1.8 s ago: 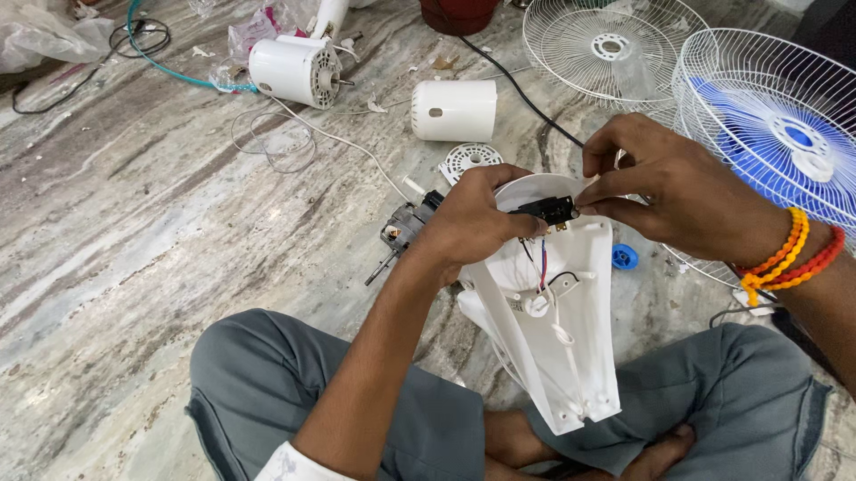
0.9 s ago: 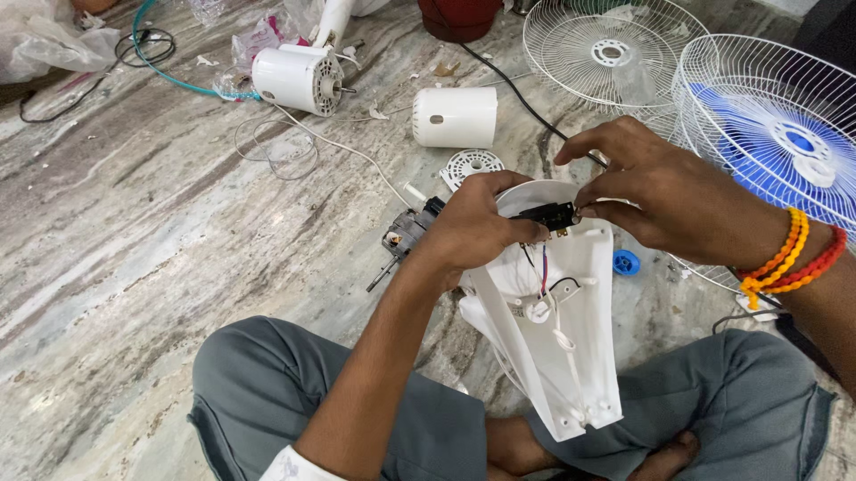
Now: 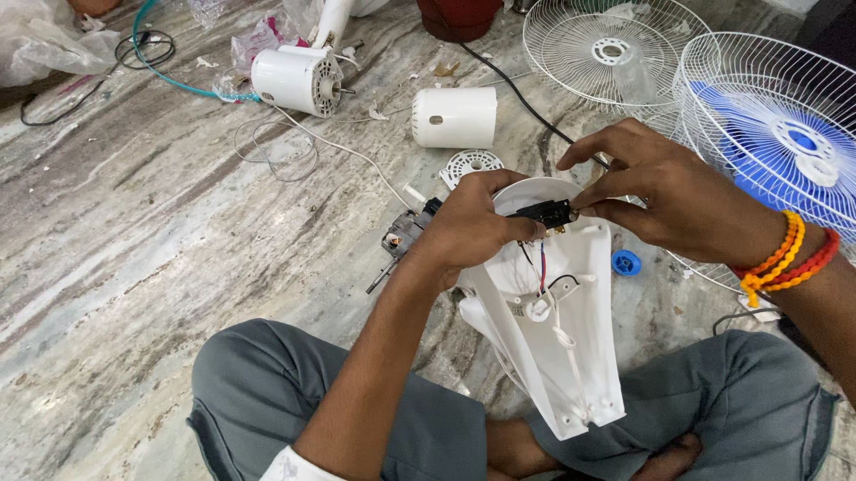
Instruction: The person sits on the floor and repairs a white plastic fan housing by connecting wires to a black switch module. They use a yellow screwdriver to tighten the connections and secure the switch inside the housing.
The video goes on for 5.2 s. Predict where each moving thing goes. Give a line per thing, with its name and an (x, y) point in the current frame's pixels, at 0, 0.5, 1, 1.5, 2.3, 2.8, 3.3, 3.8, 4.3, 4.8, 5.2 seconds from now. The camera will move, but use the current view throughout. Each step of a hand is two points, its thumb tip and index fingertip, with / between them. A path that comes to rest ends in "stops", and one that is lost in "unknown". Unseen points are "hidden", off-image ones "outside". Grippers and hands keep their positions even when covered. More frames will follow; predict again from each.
white plastic fan housing: (552, 307) (551, 308) (552, 307) (551, 306) (548, 298) (542, 296) (539, 297) (537, 298) (539, 292) stops
yellow screwdriver: hidden hidden hidden hidden hidden (680, 79) (604, 132) (595, 135) (587, 146) stops
left hand: (542, 236)/(540, 197) (542, 237)/(539, 197) (540, 237)/(536, 197) (538, 236)/(534, 196) (529, 227)/(516, 193) (514, 223)/(505, 194) (514, 228)/(503, 196) (511, 229)/(500, 194) (513, 225)/(500, 194) stops
right hand: (589, 217)/(575, 209) (586, 223)/(586, 206) (585, 223)/(582, 207) (580, 218)/(572, 201) (559, 271)/(563, 266) (655, 117)/(758, 19) (586, 165)/(647, 65) (578, 168)/(631, 72) (605, 141)/(623, 89) (599, 121)/(607, 93) (594, 115)/(620, 102)

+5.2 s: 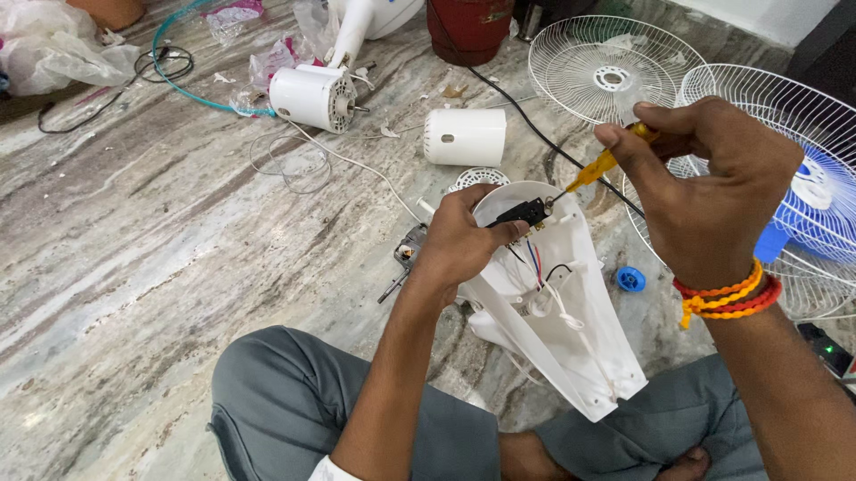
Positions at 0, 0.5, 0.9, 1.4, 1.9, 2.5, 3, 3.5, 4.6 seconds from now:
yellow screwdriver: (602, 162) (588, 155) (594, 157) (585, 155) (578, 155) (575, 155) (583, 156) (577, 151) (579, 148)
right hand: (612, 127)/(636, 116) (599, 127)/(623, 113) (595, 123)/(614, 105) (601, 137)/(603, 95) (598, 137)/(592, 102) (598, 134)/(593, 106) (597, 124)/(624, 114) (592, 137)/(590, 101) (583, 135)/(596, 91)

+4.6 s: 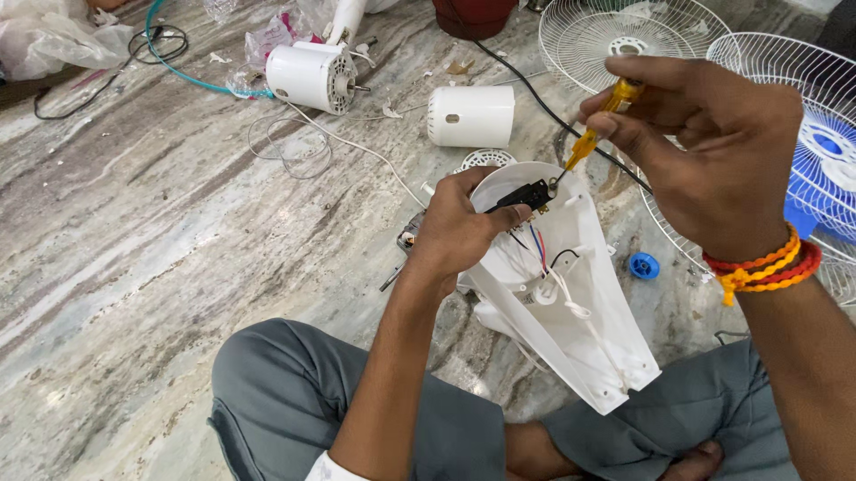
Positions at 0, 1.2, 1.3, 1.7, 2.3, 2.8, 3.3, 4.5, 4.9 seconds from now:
white plastic fan housing: (558, 281) (558, 278) (559, 279) (556, 284) (554, 280) (558, 282) (556, 279) (535, 266) (534, 264)
yellow screwdriver: (594, 132) (596, 133) (598, 134) (599, 140) (601, 137) (672, 119) hidden (600, 252) (600, 252)
left hand: (529, 217)/(515, 185) (523, 217)/(508, 185) (525, 218)/(510, 185) (529, 220)/(513, 190) (527, 217)/(514, 184) (529, 217)/(515, 183) (514, 203)/(509, 177) (479, 179)/(499, 157) (477, 178)/(495, 156)
right hand: (599, 119)/(614, 70) (603, 115)/(609, 71) (604, 117)/(610, 69) (600, 113)/(623, 84) (608, 118)/(637, 96) (694, 101)/(734, 72) (600, 233)/(598, 222) (714, 275)/(708, 272) (714, 277)/(702, 268)

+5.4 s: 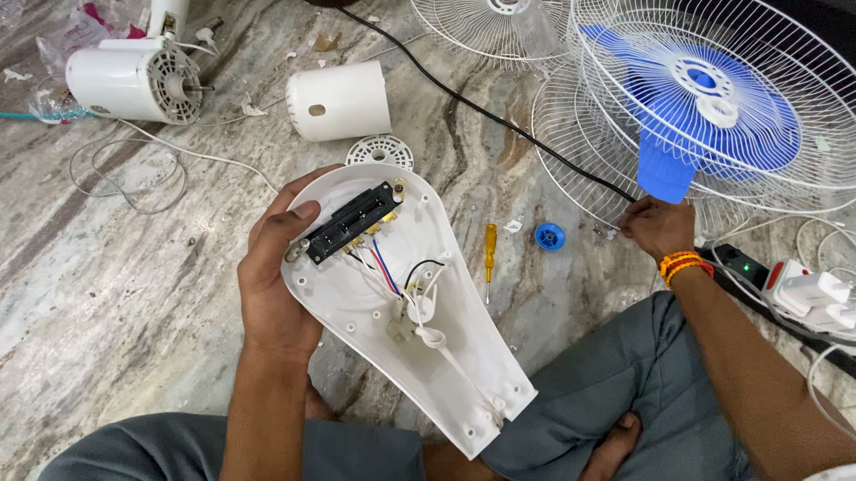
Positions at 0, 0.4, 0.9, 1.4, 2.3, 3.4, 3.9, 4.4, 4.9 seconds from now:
white plastic fan housing: (404, 301) (403, 300) (403, 300) (402, 300) (408, 292) (446, 356) (447, 353) (450, 356) (446, 362)
left hand: (307, 214)/(338, 171) (305, 214)/(337, 171) (304, 214)/(337, 169) (300, 214)/(332, 169) (299, 197)/(334, 167) (289, 207)/(361, 195) (300, 203)/(372, 201) (304, 203)/(373, 215) (320, 213)/(376, 219)
right hand: (622, 221)/(625, 218) (614, 239)/(612, 233) (611, 233)/(608, 226) (599, 238)/(596, 234) (592, 230)/(592, 226) (322, 294)/(314, 275) (337, 282)/(323, 265) (334, 281)/(325, 266) (338, 292)/(334, 266)

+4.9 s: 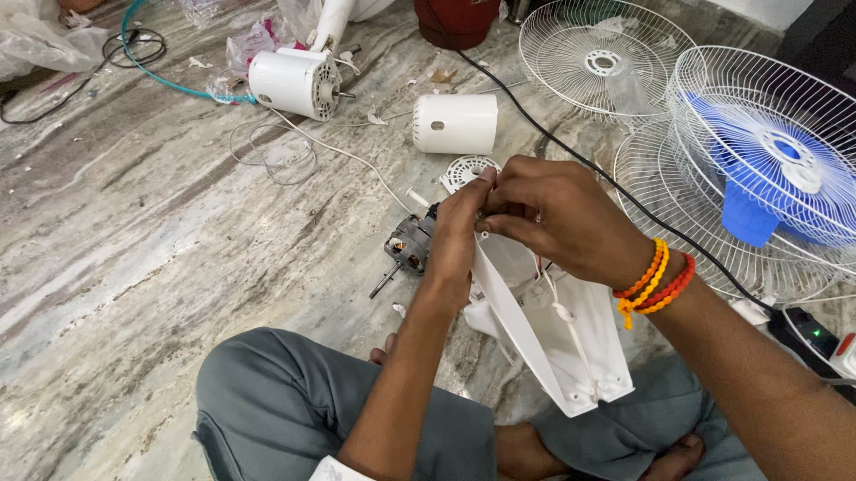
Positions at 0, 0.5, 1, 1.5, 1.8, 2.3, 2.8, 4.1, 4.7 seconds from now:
white plastic fan housing: (551, 305) (550, 302) (552, 302) (549, 302) (550, 303) (550, 300) (550, 298) (549, 304) (587, 283)
left hand: (481, 175)/(510, 192) (468, 169)/(506, 194) (465, 168)/(503, 199) (460, 169)/(499, 191) (461, 169)/(501, 192) (459, 167)/(499, 196) (460, 166)/(499, 197) (470, 172)/(509, 200) (501, 181)/(516, 183)
right hand: (490, 228)/(490, 210) (492, 221)/(494, 209) (495, 222)/(489, 211) (492, 219)/(488, 203) (486, 219)/(488, 206) (483, 217)/(487, 204) (484, 215)/(494, 206) (496, 210)/(495, 198) (612, 163)/(612, 159)

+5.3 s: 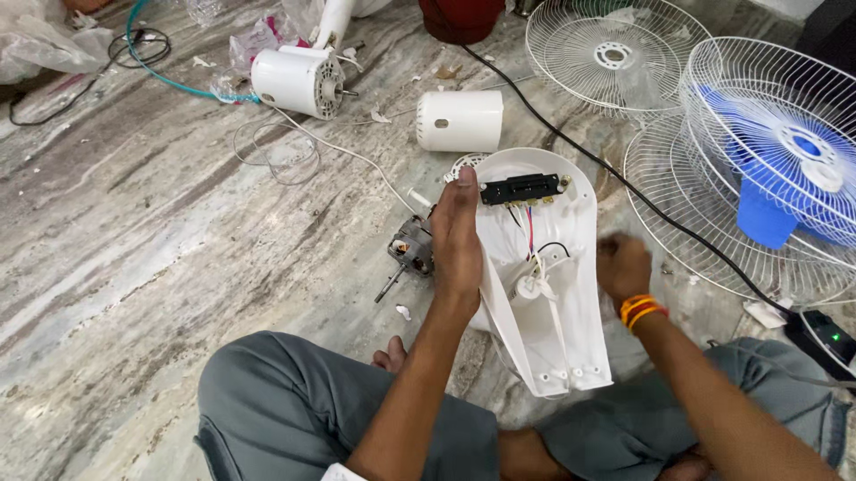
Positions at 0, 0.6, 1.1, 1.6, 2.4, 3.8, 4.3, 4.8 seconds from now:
yellow screwdriver: hidden (594, 233) (665, 66) (546, 123) (531, 131) (499, 142) stops
right hand: (591, 249)/(600, 247) (579, 260)/(586, 255) (655, 84)/outside (537, 131)/(582, 47) (518, 145)/(553, 75) (510, 120)/(514, 79) (506, 106)/(509, 78) (517, 114)/(508, 89)

